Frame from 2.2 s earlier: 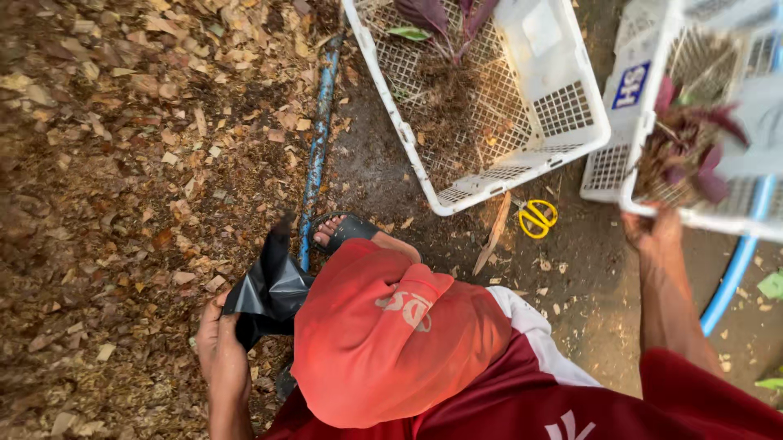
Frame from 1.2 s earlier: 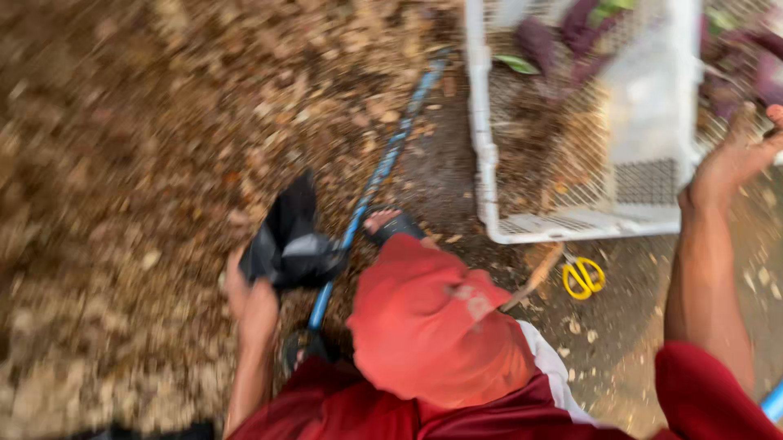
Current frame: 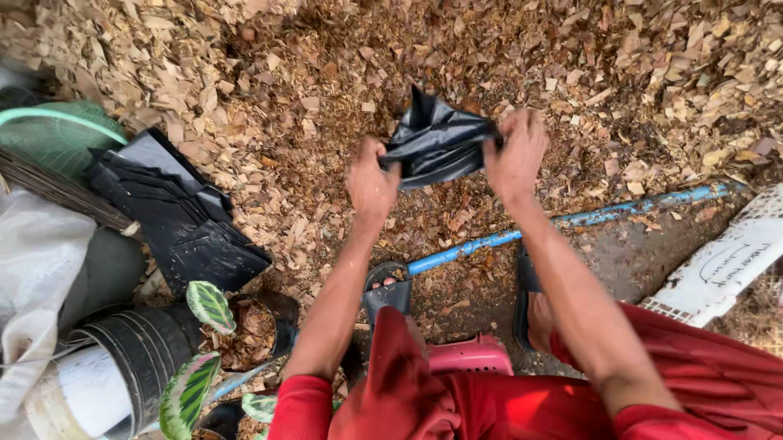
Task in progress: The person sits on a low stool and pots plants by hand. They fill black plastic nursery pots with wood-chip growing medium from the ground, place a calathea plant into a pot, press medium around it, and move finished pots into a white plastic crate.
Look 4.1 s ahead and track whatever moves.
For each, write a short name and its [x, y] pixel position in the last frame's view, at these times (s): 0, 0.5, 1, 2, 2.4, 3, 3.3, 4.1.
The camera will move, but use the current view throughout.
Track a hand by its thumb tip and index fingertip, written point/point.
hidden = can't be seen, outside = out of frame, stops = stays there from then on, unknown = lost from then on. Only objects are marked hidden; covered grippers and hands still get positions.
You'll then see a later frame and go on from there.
black plastic nursery bag: [438, 142] [480, 168] [507, 180] [484, 168] [503, 192] [513, 207] [456, 182] [426, 158]
left hand: [385, 161]/[381, 153] [446, 197]/[462, 177] [476, 244]/[498, 222] [426, 204]/[431, 177] [452, 230]/[459, 210] [466, 255]/[488, 238] [412, 178]/[415, 173] [359, 139]/[357, 146]
right hand: [502, 143]/[508, 137] [454, 175]/[456, 169] [460, 186]/[463, 181] [474, 150]/[476, 147] [451, 169]/[457, 166] [458, 191]/[465, 187] [427, 180]/[441, 174] [453, 191]/[460, 183]

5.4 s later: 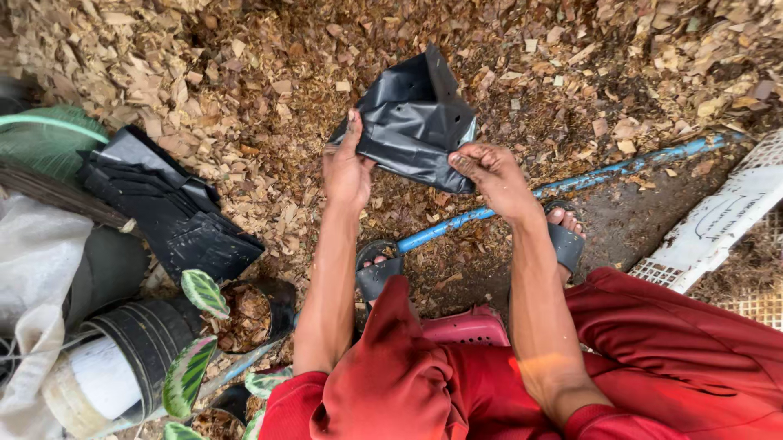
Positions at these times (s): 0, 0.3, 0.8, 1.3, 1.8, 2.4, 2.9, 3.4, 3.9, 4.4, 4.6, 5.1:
black plastic nursery bag: [410, 122] [415, 128] [432, 120] [466, 107] [414, 110] [392, 133] [397, 136] [399, 127] [396, 133] [295, 106] [243, 120] [323, 183]
left hand: [356, 120]/[369, 128] [366, 123]/[368, 134] [403, 108]/[421, 111] [460, 135]/[486, 140] [360, 126]/[374, 129] [382, 145]/[398, 140] [356, 145]/[369, 148] [347, 146]/[371, 131] [359, 146]/[381, 132] [262, 150]/[275, 132] [235, 166]/[251, 149] [289, 218]/[293, 219]
right hand: [455, 162]/[456, 167] [457, 163]/[458, 166] [482, 135]/[491, 127] [465, 135]/[452, 127] [485, 158]/[487, 149] [463, 159]/[465, 114] [467, 165]/[464, 149] [462, 166]/[479, 146] [451, 167]/[464, 161] [459, 177]/[499, 160] [441, 186]/[475, 167] [388, 178]/[359, 163]

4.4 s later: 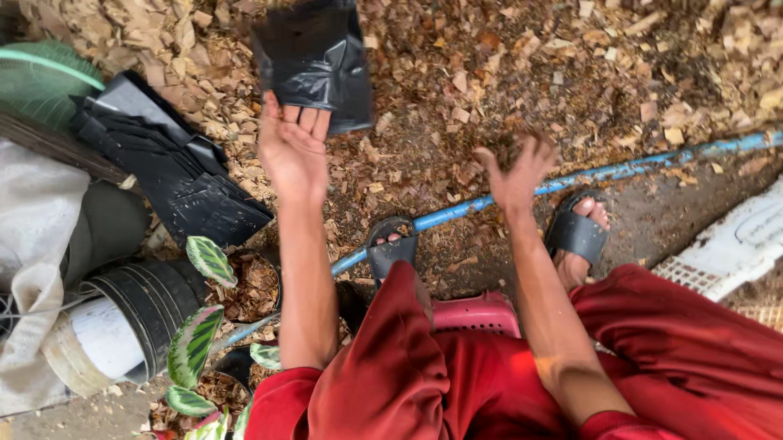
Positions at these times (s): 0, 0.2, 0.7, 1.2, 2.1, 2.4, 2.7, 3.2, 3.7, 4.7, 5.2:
black plastic nursery bag: [314, 61] [256, 74] [338, 151] [371, 175] [399, 192] [397, 185] [375, 177] [349, 162] [416, 153] [463, 123] [444, 126]
left hand: [276, 109]/[290, 89] [246, 125]/[264, 107] [301, 186]/[304, 187] [354, 178]/[358, 185] [377, 220]/[362, 201] [363, 211]/[361, 197] [340, 198]/[350, 176] [305, 193]/[304, 156] [369, 173]/[376, 133] [426, 148]/[425, 104] [418, 155]/[410, 109]
right hand: [482, 154]/[527, 138] [460, 161]/[498, 144] [404, 148]/[375, 129] [444, 200]/[420, 189] [502, 3]/outside [438, 72]/[445, 13] [414, 83]/[413, 15] [440, 129]/[406, 102] [470, 134]/[473, 95] [543, 27]/[539, 34] [447, 143]/[438, 118]

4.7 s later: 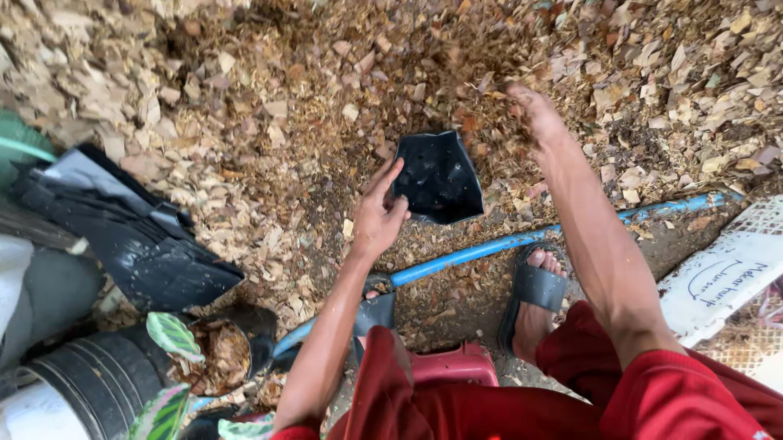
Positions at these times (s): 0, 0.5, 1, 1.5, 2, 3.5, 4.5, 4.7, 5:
black plastic nursery bag: [437, 177] [418, 176] [434, 178] [440, 175] [436, 176] [424, 181] [422, 185] [418, 183] [412, 184]
left hand: [401, 200]/[400, 159] [393, 203]/[384, 159] [399, 207]/[404, 186] [412, 201]/[400, 153] [400, 199]/[392, 154] [385, 167]/[375, 155] [389, 215]/[358, 182] [375, 219]/[348, 180] [376, 210]/[343, 184]
right hand: [509, 89]/[506, 91] [422, 192]/[412, 167] [443, 84]/[450, 77] [467, 149]/[467, 107] [430, 181]/[422, 163] [443, 189]/[440, 165] [429, 190]/[430, 197] [417, 213]/[414, 219] [437, 201]/[423, 201]

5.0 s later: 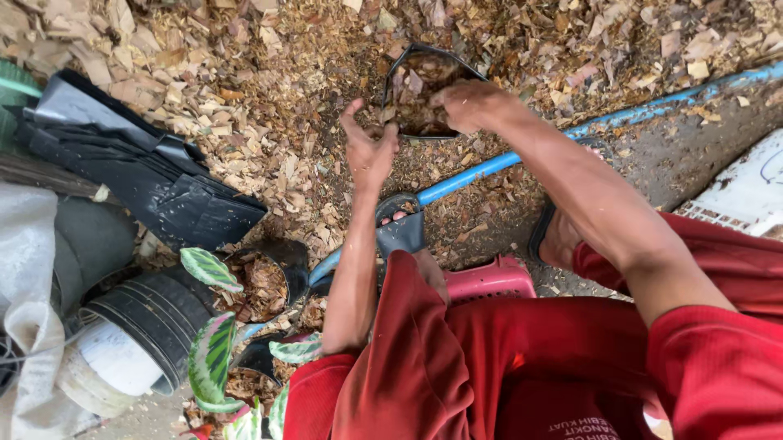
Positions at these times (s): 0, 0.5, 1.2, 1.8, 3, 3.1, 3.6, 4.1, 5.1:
black plastic nursery bag: [432, 93] [425, 96] [434, 93] [443, 86] [423, 95] [419, 94] [412, 93] [388, 95] [432, 103]
left hand: [394, 127]/[355, 102] [386, 116]/[348, 91] [423, 135]/[378, 109] [417, 133]/[379, 104] [392, 35]/[395, 17] outside [379, 54]/[362, 30] [343, 88]/[326, 94] [491, 160]/[491, 120]
right hand: [462, 109]/[445, 112] [479, 75]/[486, 77] [480, 80]/[477, 52] [464, 124]/[458, 131] [490, 27]/outside [542, 54]/outside [471, 153]/[440, 116] [440, 124]/[433, 115] outside

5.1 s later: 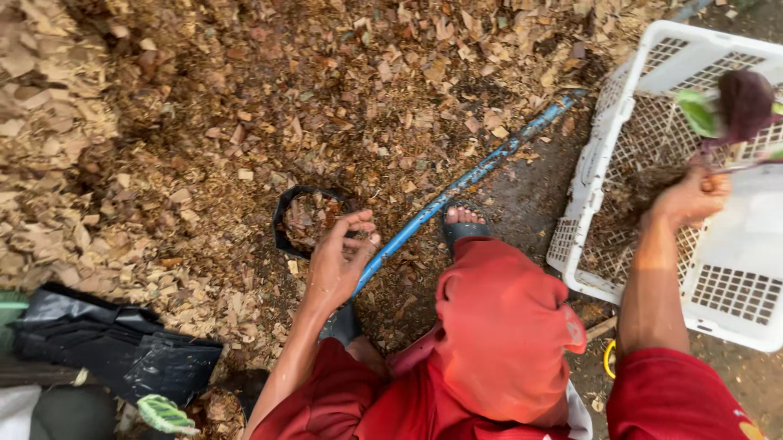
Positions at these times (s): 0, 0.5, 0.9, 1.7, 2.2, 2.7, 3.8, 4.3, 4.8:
calathea plant with green and purple leaves: [722, 137] [539, 0] [280, 199] [270, 191] [350, 220] [346, 242] [342, 249] [349, 244] [393, 263]
handful of wood-chip growing medium: hidden hidden hidden hidden hidden hidden [383, 84] [366, 149] [330, 206]
left hand: [375, 239]/[367, 212] [393, 206]/[391, 188] [299, 190]/[299, 146] [277, 191]/[277, 170] [357, 244]/[333, 223] [360, 254]/[343, 234] [349, 250]/[334, 230] [352, 244]/[329, 226] [357, 266]/[367, 255]
right hand: [707, 151]/[711, 169] [543, 46]/[541, 26] [343, 195]/[340, 181] [323, 202]/[314, 198] [424, 72]/[453, 34] [383, 19]/outside [367, 119]/[368, 83] [388, 171]/[364, 151] [343, 212]/[317, 176]

